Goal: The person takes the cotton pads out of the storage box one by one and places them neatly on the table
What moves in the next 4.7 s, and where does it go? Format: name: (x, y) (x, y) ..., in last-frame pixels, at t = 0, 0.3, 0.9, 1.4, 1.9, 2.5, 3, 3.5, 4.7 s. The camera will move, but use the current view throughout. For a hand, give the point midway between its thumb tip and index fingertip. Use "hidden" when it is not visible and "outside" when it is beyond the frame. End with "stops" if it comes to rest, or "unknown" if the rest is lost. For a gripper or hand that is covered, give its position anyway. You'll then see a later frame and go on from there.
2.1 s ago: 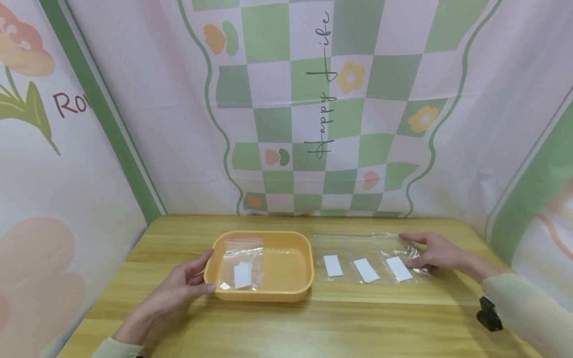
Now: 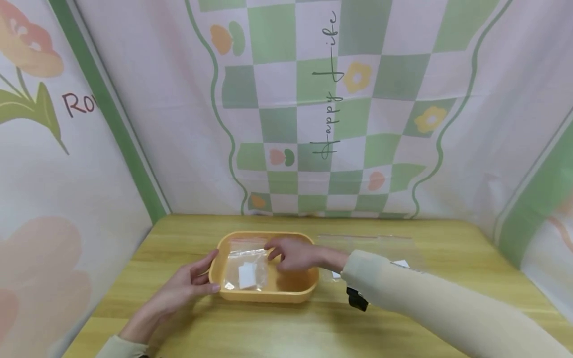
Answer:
clear zip bag with cotton pad: (247, 265) (247, 265) (245, 265) (242, 265) (246, 260) (263, 251) (308, 259) (350, 307) (352, 329)
right hand: (285, 257) (284, 259) (273, 254) (256, 252) (261, 254) (283, 239) (331, 247) (373, 292) (373, 316)

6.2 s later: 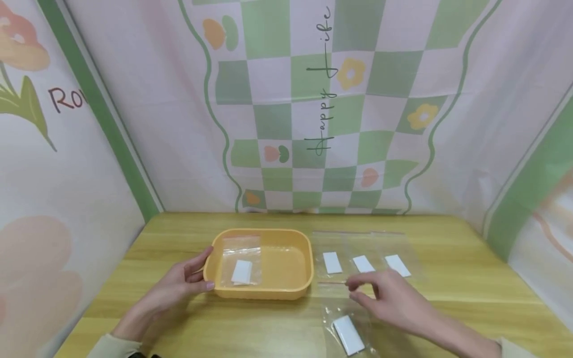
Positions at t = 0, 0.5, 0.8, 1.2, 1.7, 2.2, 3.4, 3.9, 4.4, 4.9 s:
clear zip bag with cotton pad: (242, 262) (242, 262) (242, 262) (242, 262) (241, 262) (238, 261) (247, 256) (254, 249) (277, 249) (319, 275)
right hand: (358, 291) (298, 255) (279, 257) (274, 258) (265, 253) (256, 249) (264, 251) (275, 238) (301, 239) (343, 264)

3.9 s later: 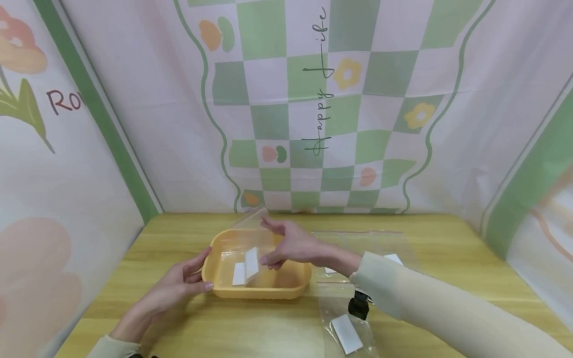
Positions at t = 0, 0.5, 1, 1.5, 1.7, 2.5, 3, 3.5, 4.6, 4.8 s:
clear zip bag with cotton pad: (252, 249) (274, 249) (316, 274) (349, 294) (364, 302) (382, 321) (384, 321) (384, 322) stops
right hand: (272, 238) (298, 238) (340, 263) (379, 284) (390, 291) (411, 312) (408, 312) (410, 314) (413, 288) (390, 269)

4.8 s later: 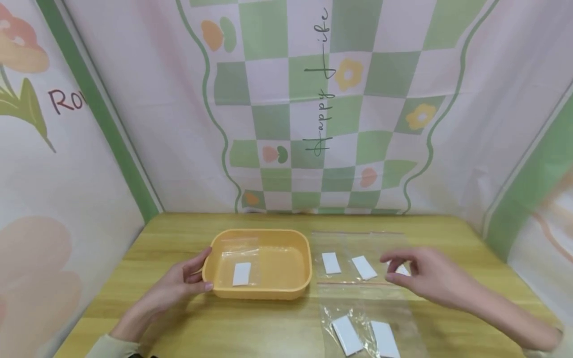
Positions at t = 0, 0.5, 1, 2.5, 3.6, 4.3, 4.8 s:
clear zip bag with cotton pad: (241, 263) (241, 263) (241, 263) (237, 266) (239, 261) (251, 256) (263, 247)
right hand: (392, 270) (306, 252) (274, 256) (264, 265) (258, 255) (266, 244) (281, 233)

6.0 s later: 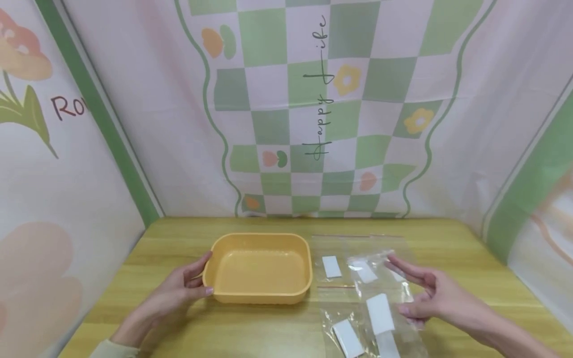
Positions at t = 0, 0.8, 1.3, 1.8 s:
clear zip bag with cotton pad: (382, 297) (430, 325) stops
right hand: (404, 280) (460, 314) (456, 314) (455, 316)

